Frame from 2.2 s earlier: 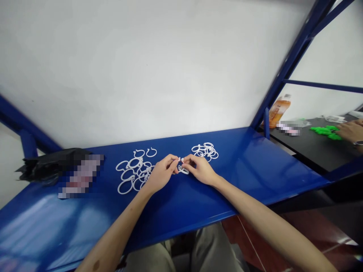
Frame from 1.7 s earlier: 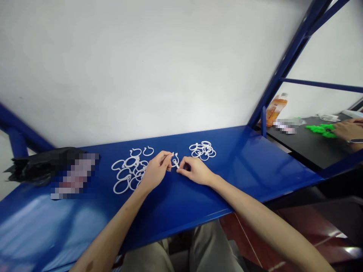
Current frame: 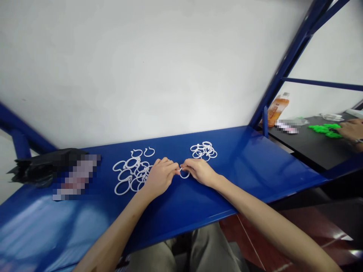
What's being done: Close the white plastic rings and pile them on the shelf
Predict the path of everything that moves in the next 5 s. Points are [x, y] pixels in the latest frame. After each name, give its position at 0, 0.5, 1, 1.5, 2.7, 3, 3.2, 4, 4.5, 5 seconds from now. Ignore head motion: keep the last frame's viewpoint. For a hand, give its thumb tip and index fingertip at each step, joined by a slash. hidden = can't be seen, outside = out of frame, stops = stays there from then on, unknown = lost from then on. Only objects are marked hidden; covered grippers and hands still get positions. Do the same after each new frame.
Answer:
white plastic ring: [184, 172] [182, 162] [179, 162] [198, 153] hidden hidden hidden hidden hidden hidden
white plastic ring: hidden hidden hidden hidden [178, 168] [179, 170] [180, 174] [197, 152] hidden hidden
white plastic ring: [149, 152] [149, 152] [149, 152] [149, 152] [149, 152] [149, 152] [149, 152] [148, 153] [164, 162] [177, 160]
left hand: [176, 168]/[178, 174] [180, 165]/[179, 171] [179, 168]/[177, 169] [173, 161]/[172, 156] [175, 164]/[173, 168] [178, 162]/[177, 170] [178, 168]/[177, 174] [167, 158]/[160, 150] [170, 164]/[169, 159] [178, 166]/[178, 166]
right hand: [183, 167]/[181, 171] [183, 159]/[183, 162] [184, 160]/[183, 157] [195, 150]/[195, 151] [180, 165]/[180, 167] [181, 165]/[181, 168] [181, 169]/[181, 173] [196, 149]/[193, 150] [205, 145]/[204, 143] [184, 158]/[183, 157]

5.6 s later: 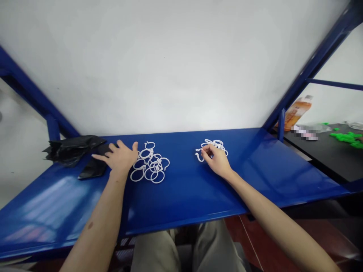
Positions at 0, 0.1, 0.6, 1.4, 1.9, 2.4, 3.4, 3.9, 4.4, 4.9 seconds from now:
white plastic ring: [200, 156] [199, 156] [194, 165] [192, 170] [214, 147] hidden hidden hidden hidden hidden
white plastic ring: hidden hidden hidden hidden hidden [178, 159] [192, 163] [192, 171] [210, 149] hidden
white plastic ring: [150, 145] [150, 145] [150, 145] [150, 145] [150, 145] [150, 145] [150, 145] [150, 145] [150, 145] [168, 153]
left hand: [137, 142]/[124, 141] [137, 141]/[127, 140] [189, 162]/[191, 160] [185, 160]/[189, 160] [171, 161]/[168, 157] [183, 161]/[183, 153] [187, 160]/[190, 160] [184, 163]/[186, 170] [164, 149]/[157, 146] [169, 157]/[172, 157]
right hand: [202, 151]/[202, 152] [201, 151]/[201, 153] [194, 162]/[197, 164] [191, 167]/[191, 169] [213, 144]/[211, 144] [214, 145]/[214, 146] [193, 159]/[195, 159] [192, 167]/[193, 170] [212, 144]/[211, 144] [213, 143]/[212, 143]

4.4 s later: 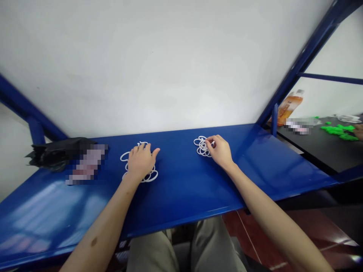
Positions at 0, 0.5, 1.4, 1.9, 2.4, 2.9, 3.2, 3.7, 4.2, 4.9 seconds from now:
white plastic ring: [143, 145] [162, 152] [186, 166] [184, 164] [204, 142] hidden hidden hidden hidden hidden
white plastic ring: hidden hidden hidden hidden hidden [155, 159] [158, 158] [178, 166] [180, 161] [187, 160]
left hand: [159, 148]/[151, 145] [164, 156]/[166, 156] [184, 159]/[185, 159] [181, 157]/[179, 156] [153, 152]/[152, 152] [160, 154]/[158, 157] [160, 151]/[159, 154] [182, 156]/[178, 159] [181, 158]/[182, 151] [183, 158]/[184, 156]
right hand: [207, 141]/[206, 142] [208, 140]/[207, 140] [187, 162]/[183, 163] [187, 161]/[181, 159] [207, 139]/[208, 141] [207, 140]/[207, 143] [198, 147]/[197, 148] [178, 171]/[182, 167] [187, 159]/[188, 160] [187, 157]/[188, 161]

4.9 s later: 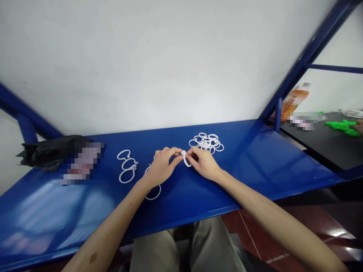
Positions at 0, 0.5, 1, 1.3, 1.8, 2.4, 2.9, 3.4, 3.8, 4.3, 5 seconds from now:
white plastic ring: [186, 159] [183, 167] [188, 154] [209, 138] hidden hidden hidden hidden hidden hidden hidden
white plastic ring: hidden hidden hidden [163, 158] [164, 155] [174, 158] [184, 162] [184, 171] [204, 143] hidden hidden
white plastic ring: hidden hidden hidden hidden hidden hidden hidden hidden hidden [161, 163] [176, 161]
left hand: [182, 156]/[183, 154] [180, 156]/[181, 159] [177, 153]/[176, 152] [166, 155]/[164, 151] [169, 151]/[170, 151] [176, 155]/[177, 156] [183, 159]/[184, 155] [178, 163]/[179, 163] [168, 156]/[169, 154] [161, 158]/[161, 160] [174, 156]/[174, 158]
right hand: [187, 155]/[188, 159] [184, 162]/[185, 165] [190, 150]/[187, 151] [212, 136]/[210, 137] [211, 135]/[208, 137] [189, 155]/[187, 157] [186, 156]/[185, 156] [184, 166]/[185, 171] [203, 139]/[201, 139] [218, 136]/[216, 137] [182, 164]/[181, 156]

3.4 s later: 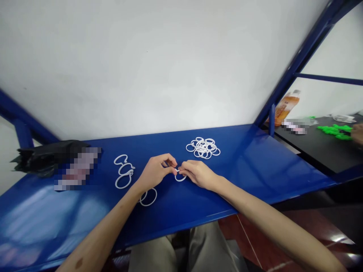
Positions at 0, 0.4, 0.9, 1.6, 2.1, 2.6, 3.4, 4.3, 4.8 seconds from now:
white plastic ring: [180, 175] [201, 148] hidden hidden hidden hidden hidden hidden hidden
white plastic ring: hidden hidden [158, 168] [173, 166] [179, 170] [181, 173] [209, 140] hidden hidden
white plastic ring: hidden hidden hidden hidden hidden hidden [161, 165] [175, 169] [182, 164]
left hand: [174, 168]/[176, 167] [165, 161]/[166, 159] [158, 162]/[158, 165] [171, 160]/[171, 163] [178, 165]/[176, 168] [177, 167]/[175, 174] [160, 166]/[167, 161] [175, 164]/[177, 164] [176, 161]/[176, 162]
right hand: [181, 171]/[182, 175] [200, 143]/[197, 144] [214, 141]/[213, 141] [178, 169]/[178, 160] [182, 164]/[178, 165] [183, 166]/[180, 171] [212, 137]/[211, 133] [178, 169]/[178, 162] [183, 160]/[182, 159]

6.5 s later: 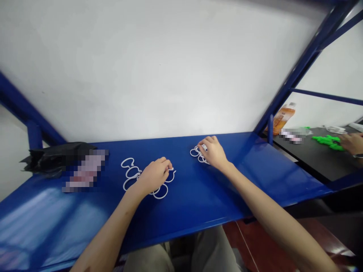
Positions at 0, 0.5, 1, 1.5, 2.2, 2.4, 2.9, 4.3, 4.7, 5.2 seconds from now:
white plastic ring: [169, 175] [178, 166] [181, 176] [181, 173] [183, 166] [184, 165] [211, 148] hidden hidden hidden
white plastic ring: [161, 191] [161, 191] [161, 191] [161, 191] [161, 191] [161, 191] [161, 191] [187, 175] [189, 172] [192, 175]
left hand: [167, 168]/[171, 170] [176, 162]/[174, 163] [182, 167]/[178, 170] [183, 165]/[180, 164] [180, 165]/[178, 170] [178, 164]/[178, 167] [159, 181]/[169, 173] [176, 167]/[181, 170] [177, 168]/[182, 164] [178, 169]/[181, 173]
right hand: [199, 146]/[197, 147] [181, 165]/[181, 163] [182, 169]/[181, 173] [182, 167]/[183, 169] [186, 163]/[183, 159] [188, 160]/[187, 158] [211, 142]/[210, 144] [187, 170]/[187, 171] [187, 167]/[187, 168] [186, 168]/[184, 171]

